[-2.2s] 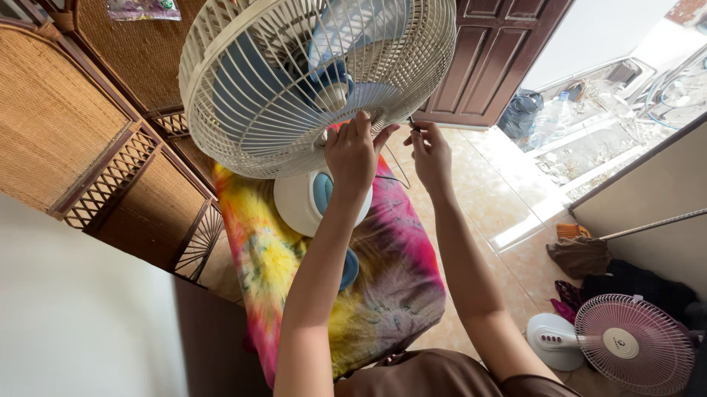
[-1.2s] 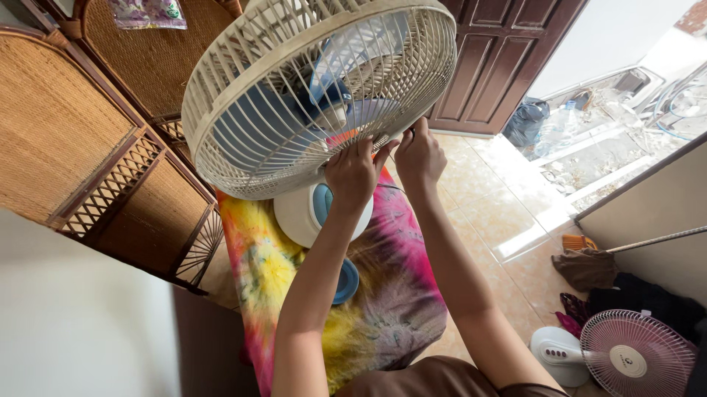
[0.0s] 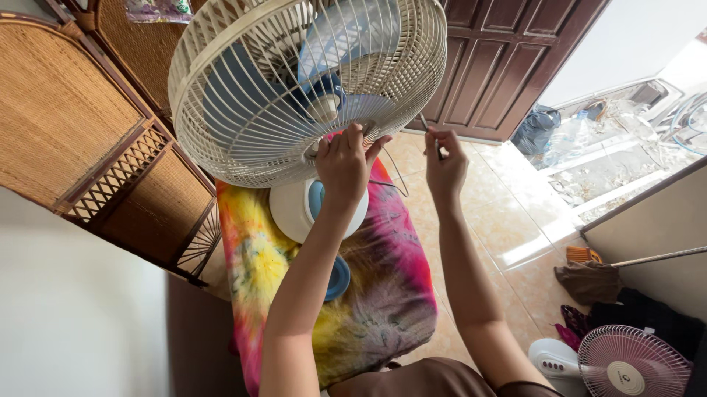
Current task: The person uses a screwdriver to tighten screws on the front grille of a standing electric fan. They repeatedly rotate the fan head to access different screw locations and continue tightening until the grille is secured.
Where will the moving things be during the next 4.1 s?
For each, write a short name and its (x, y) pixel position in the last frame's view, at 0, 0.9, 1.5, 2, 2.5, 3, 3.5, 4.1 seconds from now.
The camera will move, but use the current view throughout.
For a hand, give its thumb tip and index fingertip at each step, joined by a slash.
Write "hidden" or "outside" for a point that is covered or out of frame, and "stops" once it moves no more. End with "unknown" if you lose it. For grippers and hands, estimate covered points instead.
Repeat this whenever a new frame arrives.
black-handled screwdriver: (433, 138) (423, 116) (431, 116) (436, 115) (438, 117) (412, 146) (452, 108) (449, 110)
left hand: (389, 137)/(357, 128) (388, 136)/(358, 130) (388, 137)/(362, 139) (384, 136)/(359, 141) (384, 138)/(358, 144) (384, 147)/(356, 147) (382, 145)/(351, 142) (384, 146)/(351, 137)
right hand: (429, 133)/(429, 134) (421, 116)/(425, 111) (426, 111)/(430, 113) (427, 105)/(431, 107) (428, 111)/(428, 113) (419, 125)/(419, 132) (454, 119)/(452, 112) (444, 105)/(445, 100)

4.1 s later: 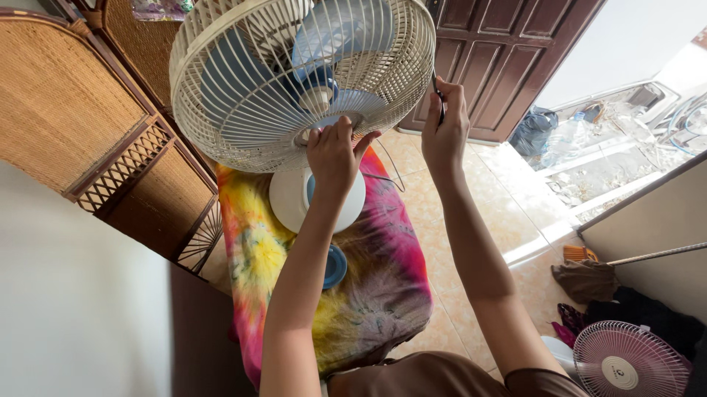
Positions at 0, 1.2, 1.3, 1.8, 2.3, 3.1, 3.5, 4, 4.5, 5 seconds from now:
black-handled screwdriver: (440, 97) (454, 44) (452, 41) (488, 65) (432, 51) (449, 22) (454, 17) (444, 19) (498, 26) (446, 43)
right hand: (435, 93)/(436, 88) (443, 40)/(447, 42) (446, 44)/(450, 47) (468, 54)/(469, 56) (430, 55)/(434, 52) (441, 21)/(448, 24) (441, 16)/(452, 17) (440, 20)/(452, 18) (486, 27)/(490, 30) (435, 43)/(439, 31)

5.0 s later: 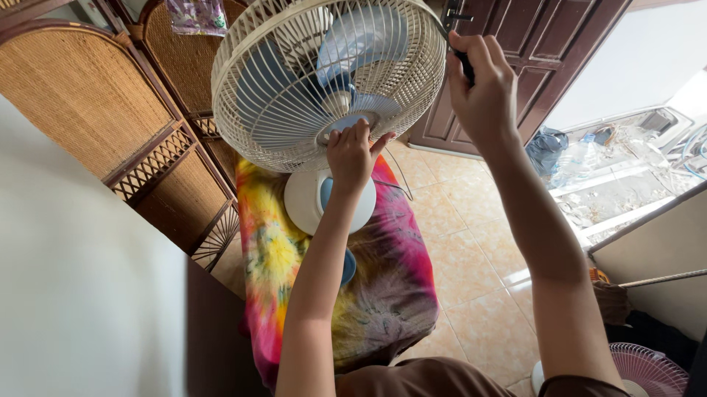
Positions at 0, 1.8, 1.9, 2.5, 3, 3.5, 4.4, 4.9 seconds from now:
white electric fan with blue blades: (329, 96) (331, 102) (332, 103) (326, 104) (330, 101) (329, 104) (323, 116) (326, 119)
black-handled screwdriver: (460, 55) hidden hidden (430, 136) (411, 147) (401, 140) (410, 139) (408, 149)

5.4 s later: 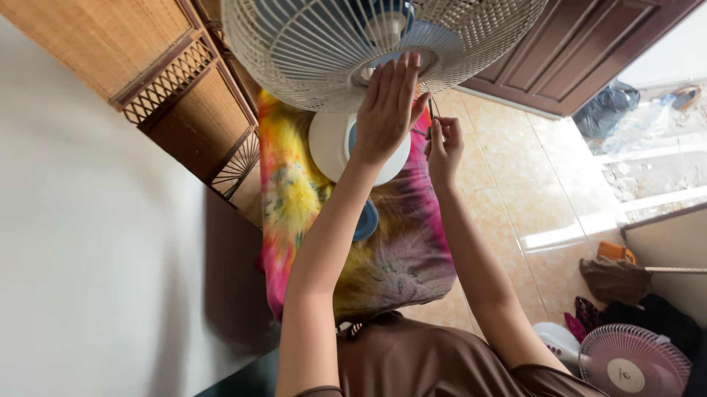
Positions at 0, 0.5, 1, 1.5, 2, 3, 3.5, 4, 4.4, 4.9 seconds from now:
white electric fan with blue blades: (376, 49) (375, 43) (374, 55) (374, 54) (370, 48) (364, 44) stops
black-handled screwdriver: (437, 119) (366, 149) (369, 125) (366, 120) (370, 115) (370, 116) (378, 131) (357, 142) (334, 128) (335, 128)
left hand: (428, 90)/(411, 60) (321, 123)/(272, 100) (348, 116)/(340, 90) (356, 117)/(347, 93) (362, 112)/(356, 97) (358, 113)/(350, 95) (357, 113)/(342, 89) (323, 133)/(309, 82) (302, 123)/(280, 71) (313, 118)/(298, 80)
right hand: (436, 122)/(433, 124) (364, 151)/(372, 143) (363, 125)/(369, 124) (361, 123)/(379, 126) (364, 118)/(379, 124) (363, 122)/(378, 128) (370, 139)/(382, 143) (356, 152)/(366, 143) (335, 139)/(344, 132) (334, 138)/(348, 134)

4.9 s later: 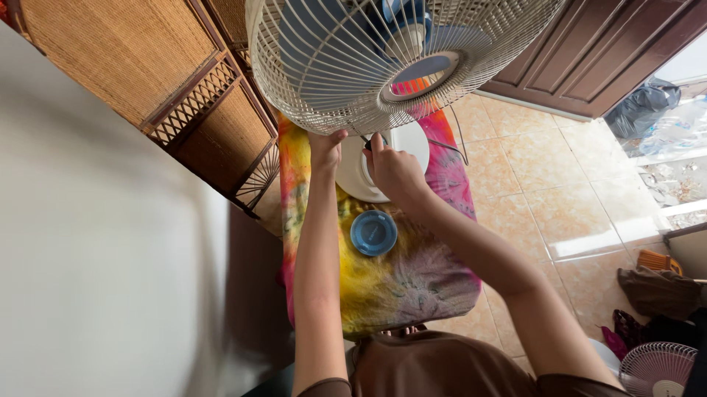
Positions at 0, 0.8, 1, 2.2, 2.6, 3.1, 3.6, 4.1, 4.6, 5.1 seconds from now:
black-handled screwdriver: (367, 143) (367, 143) (366, 148) (342, 154) (337, 149) (336, 153) (332, 154) (321, 164) (337, 186) (415, 166)
left hand: (345, 134)/(328, 98) (350, 136)/(330, 105) (354, 135)/(331, 106) (328, 129)/(283, 60) (334, 136)/(283, 72) (336, 131)/(285, 80) (338, 137)/(285, 83) (338, 138)/(283, 84) (329, 136)/(280, 71) (378, 173)/(371, 160)
right hand: (366, 153)/(379, 149) (363, 154)/(376, 150) (362, 152)/(374, 147) (340, 165)/(353, 161) (335, 159)/(352, 157) (333, 160)/(349, 157) (328, 157)/(328, 156) (322, 160)/(313, 159) (336, 191)/(329, 197) (410, 176)/(402, 175)

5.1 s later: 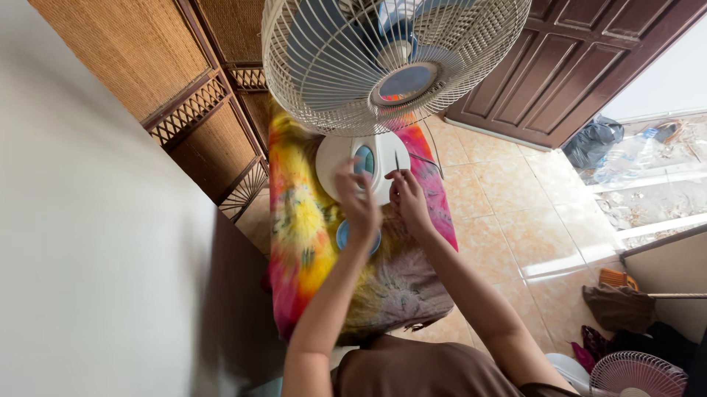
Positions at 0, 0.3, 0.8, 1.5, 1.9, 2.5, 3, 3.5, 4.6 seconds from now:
black-handled screwdriver: (399, 172) (392, 181) (382, 196) (417, 170) (417, 138) (414, 133) (412, 129) stops
left hand: (365, 173)/(359, 162) (413, 183)/(394, 152) (437, 246)/(443, 232) (358, 162)/(351, 146) (360, 146)/(353, 114) (380, 140)/(368, 118) (381, 141)/(371, 120) (379, 141)/(366, 122) (396, 147)/(388, 119)
right hand: (394, 180)/(387, 180) (387, 208)/(391, 189) (386, 208)/(389, 199) (409, 174)/(415, 166) (414, 145)/(419, 135) (412, 140)/(424, 141) (411, 139)/(421, 138) (411, 140)/(422, 138) (404, 126)/(406, 119)

